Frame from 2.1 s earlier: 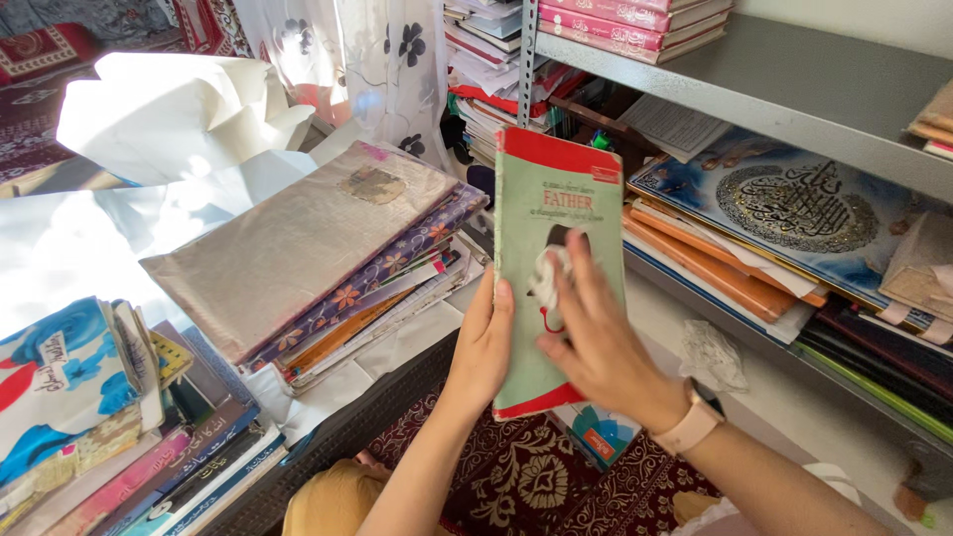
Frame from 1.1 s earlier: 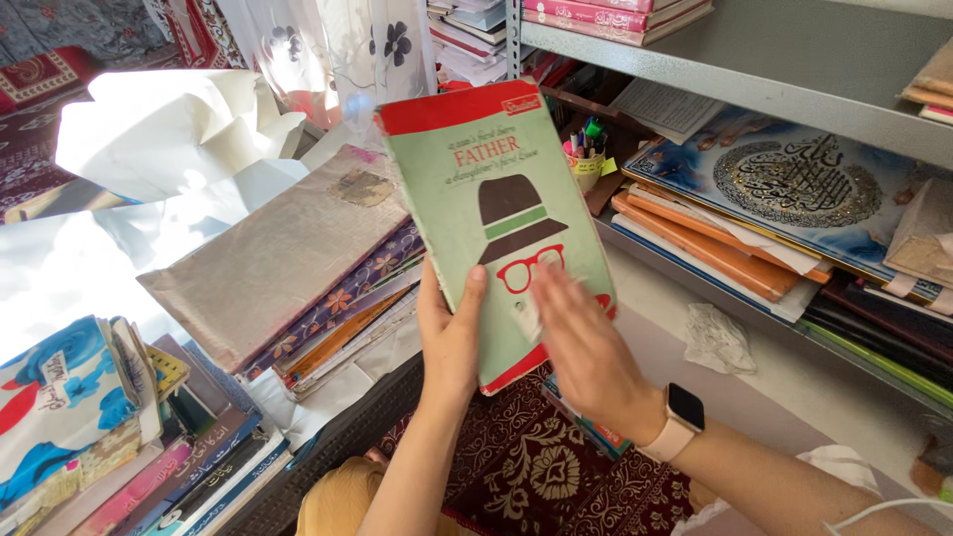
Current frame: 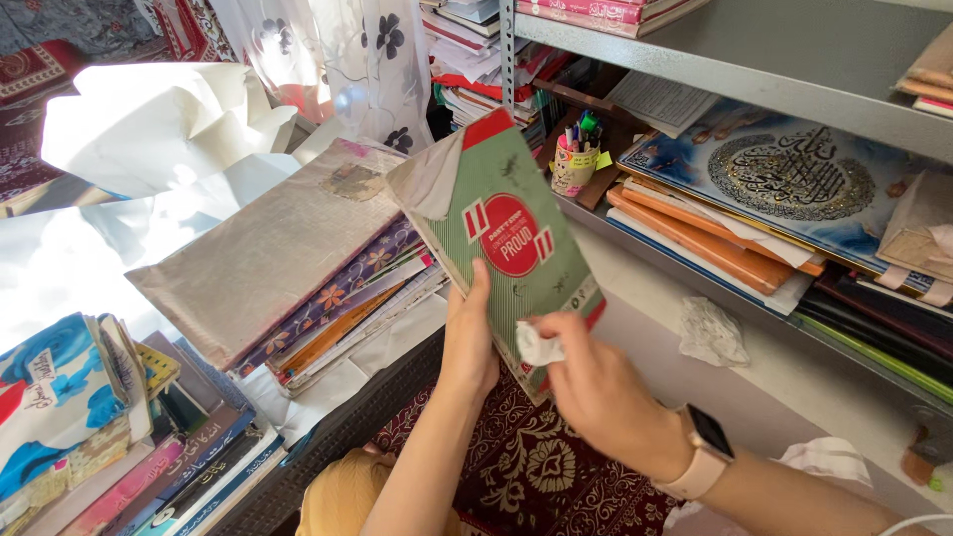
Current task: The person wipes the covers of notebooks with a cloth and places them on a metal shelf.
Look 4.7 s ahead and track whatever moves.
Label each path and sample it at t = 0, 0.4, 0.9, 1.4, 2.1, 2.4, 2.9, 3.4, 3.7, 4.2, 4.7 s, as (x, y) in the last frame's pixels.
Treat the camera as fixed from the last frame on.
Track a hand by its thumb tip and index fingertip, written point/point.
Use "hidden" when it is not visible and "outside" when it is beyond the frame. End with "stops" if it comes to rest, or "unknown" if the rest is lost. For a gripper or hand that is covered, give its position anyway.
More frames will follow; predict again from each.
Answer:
green and red notebook: (503, 250) (518, 262) (523, 263) (540, 264) (557, 293) (574, 304) (556, 284) (537, 250) (462, 213) (476, 222) (516, 209)
white wiping cloth: (539, 344) (580, 261) (557, 231) (501, 287) (556, 207) (607, 169) (516, 230) (489, 293) (491, 343) (593, 229) (641, 226)
left hand: (478, 261)/(489, 243) (470, 259)/(504, 247) (441, 261)/(504, 242) (449, 262)/(518, 249) (494, 270)/(542, 261) (515, 277)/(557, 270) (468, 268)/(538, 252) (448, 261)/(507, 239) (389, 253)/(423, 220) (403, 249)/(437, 220) (489, 274)/(501, 247)
right hand: (556, 355)/(541, 323) (582, 289)/(585, 256) (545, 310)/(561, 215) (511, 389)/(492, 291) (543, 300)/(557, 200) (581, 240)/(610, 157) (505, 335)/(517, 222) (483, 403)/(490, 292) (499, 428)/(485, 340) (587, 254)/(592, 223) (630, 238)/(615, 220)

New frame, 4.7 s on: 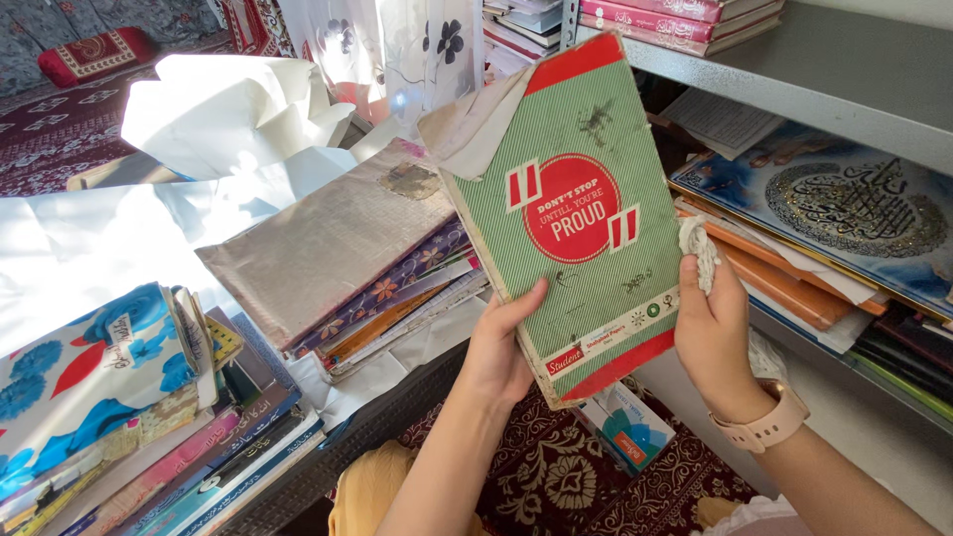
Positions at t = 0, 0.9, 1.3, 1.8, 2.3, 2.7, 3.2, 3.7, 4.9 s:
green and red notebook: (569, 220) (542, 256) (543, 253) (564, 243) (588, 265) (591, 264) (580, 260) (617, 276) (597, 307)
white wiping cloth: (697, 247) (621, 265) (608, 277) (653, 249) (554, 348) (588, 298) (590, 319) (637, 315) (697, 306)
left hand: (539, 283)/(549, 257) (516, 279)/(550, 271) (508, 273)/(540, 260) (519, 273)/(565, 261) (496, 269)/(568, 262) (498, 272)/(582, 253) (514, 271)/(573, 242) (579, 277)/(590, 246) (564, 322)/(568, 306)
right hand: (685, 258)/(668, 239) (615, 305)/(613, 275) (616, 322)/(604, 285) (657, 288)/(645, 245) (575, 381)/(551, 345) (590, 332)/(580, 286) (577, 352)/(588, 293) (626, 315)/(626, 289) (704, 274)/(695, 266)

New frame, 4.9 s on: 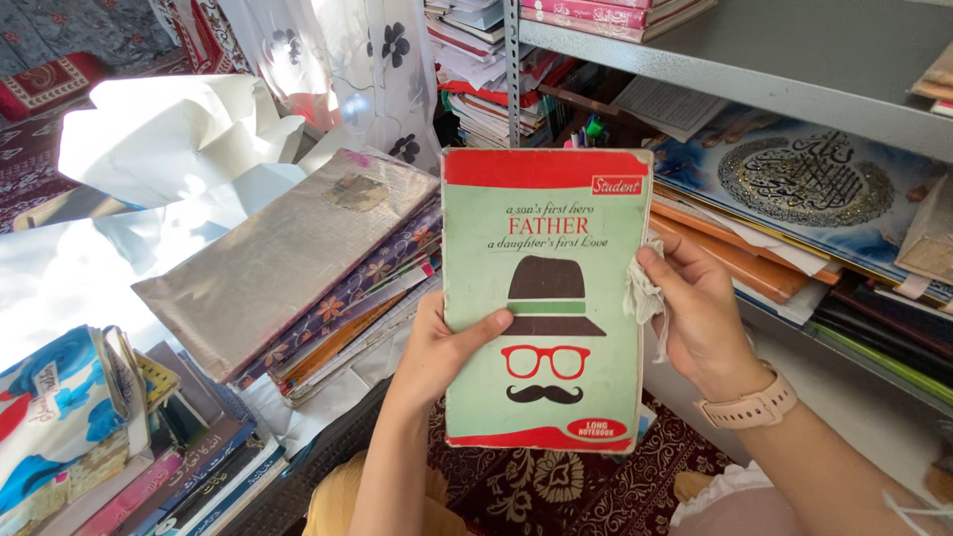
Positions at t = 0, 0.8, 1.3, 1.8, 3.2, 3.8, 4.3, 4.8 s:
green and red notebook: (545, 298) (514, 269) (501, 259) (462, 216) (574, 232) (604, 272) (608, 281) (520, 270)
white wiping cloth: (645, 286) (630, 283) (601, 279) (629, 278) (569, 293) (674, 270) (661, 198) (520, 323)
left hand: (510, 316)/(516, 299) (478, 294)/(482, 278) (470, 282)/(469, 270) (442, 255)/(435, 243) (537, 313)/(538, 259) (523, 352)/(547, 288) (527, 354)/(550, 290) (498, 291)/(507, 280)
right hand: (648, 254)/(639, 247) (640, 240)/(627, 233) (599, 265)/(588, 263) (634, 251)/(620, 252) (571, 293)/(567, 264) (672, 254)/(649, 225) (683, 210)/(672, 186) (545, 328)/(520, 291)

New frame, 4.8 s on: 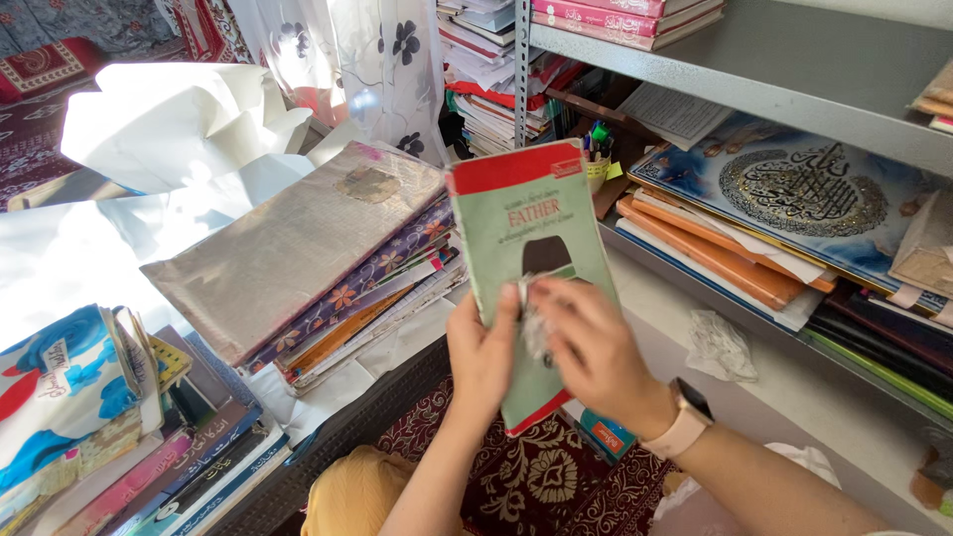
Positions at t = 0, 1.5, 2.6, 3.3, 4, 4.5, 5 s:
green and red notebook: (533, 268) (527, 278) (733, 183) outside outside outside outside
white wiping cloth: (533, 320) (615, 284) (725, 347) outside outside outside outside
left hand: (512, 288)/(519, 278) (456, 268)/(473, 243) (699, 244)/(669, 201) outside/(939, 38) outside outside outside
right hand: (557, 325)/(534, 288) (607, 272)/(583, 274) (761, 300)/(728, 304) outside outside outside outside

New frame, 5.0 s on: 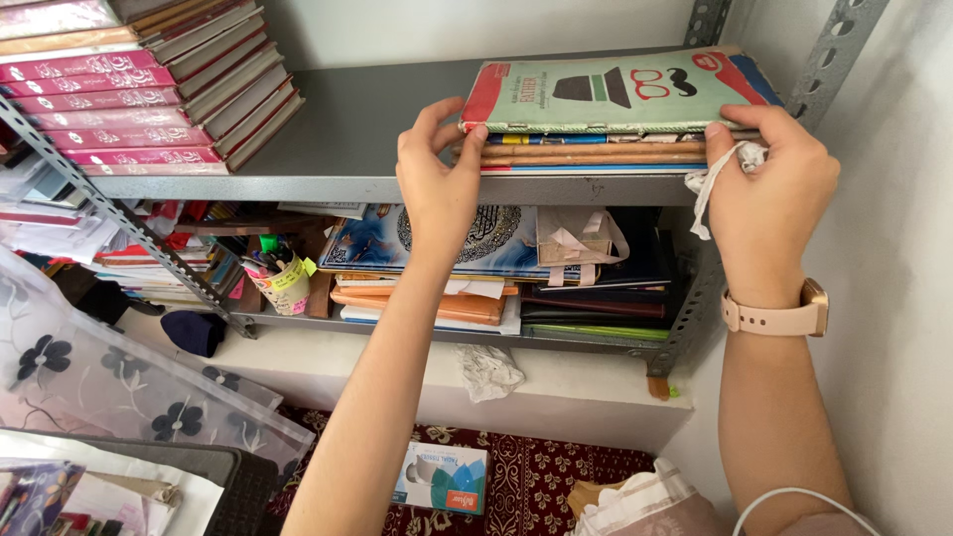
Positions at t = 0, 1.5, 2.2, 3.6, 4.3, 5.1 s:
green and red notebook: (614, 89) (627, 95) (620, 98) hidden hidden (386, 229)
white wiping cloth: (721, 170) (715, 179) (720, 182) (103, 424) (131, 474) (209, 495)
pink floral notebook with beige back: hidden hidden hidden outside outside (244, 374)
left hand: (481, 127)/(461, 102) (489, 137)/(472, 119) (464, 162)/(449, 117) outside outside outside/(64, 516)
right hand: (718, 133)/(727, 118) (712, 141)/(718, 119) (717, 146)/(733, 113) (32, 424)/(51, 404) (3, 516)/outside outside/(107, 531)

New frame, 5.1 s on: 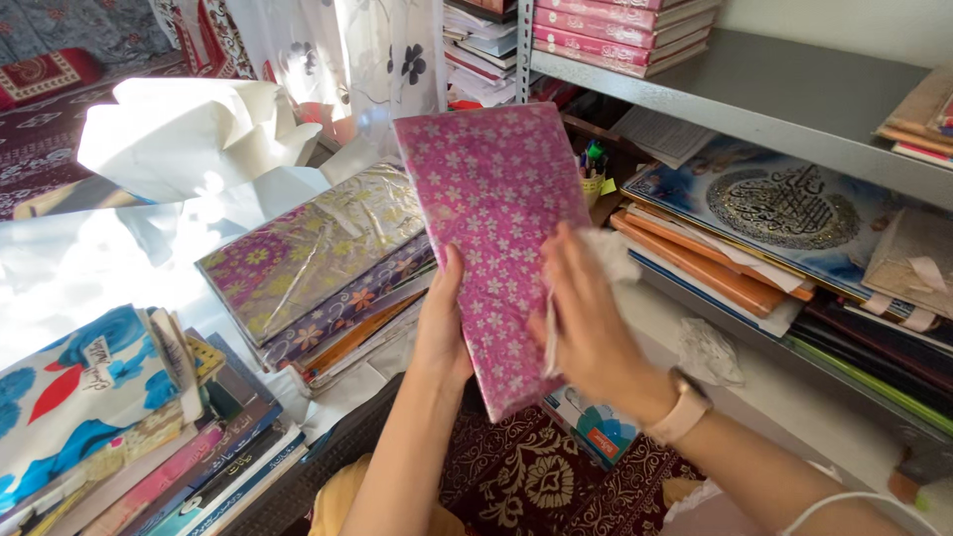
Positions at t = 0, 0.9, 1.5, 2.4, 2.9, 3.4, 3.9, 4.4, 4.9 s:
white wiping cloth: (603, 261) (507, 361) (504, 346) (591, 203) (556, 248) (588, 236) (606, 205) (495, 354) (660, 309)
pink floral notebook with beige back: (503, 250) (547, 267) (545, 280) (563, 334) (573, 320) (538, 288) (545, 284) (500, 243) (513, 184)
left hand: (453, 245)/(490, 233) (462, 254)/(521, 259) (458, 256)/(510, 269) (543, 307)/(555, 275) (538, 306)/(552, 281) (488, 269)/(506, 248) (495, 274)/(505, 250) (430, 243)/(453, 222) (463, 266)/(470, 195)
right hand: (522, 315)/(543, 243) (497, 429)/(481, 416) (505, 397)/(471, 371) (572, 251)/(590, 190) (541, 296)/(523, 253) (565, 273)/(592, 214) (590, 224)/(607, 167) (486, 422)/(462, 378) (624, 282)/(621, 253)

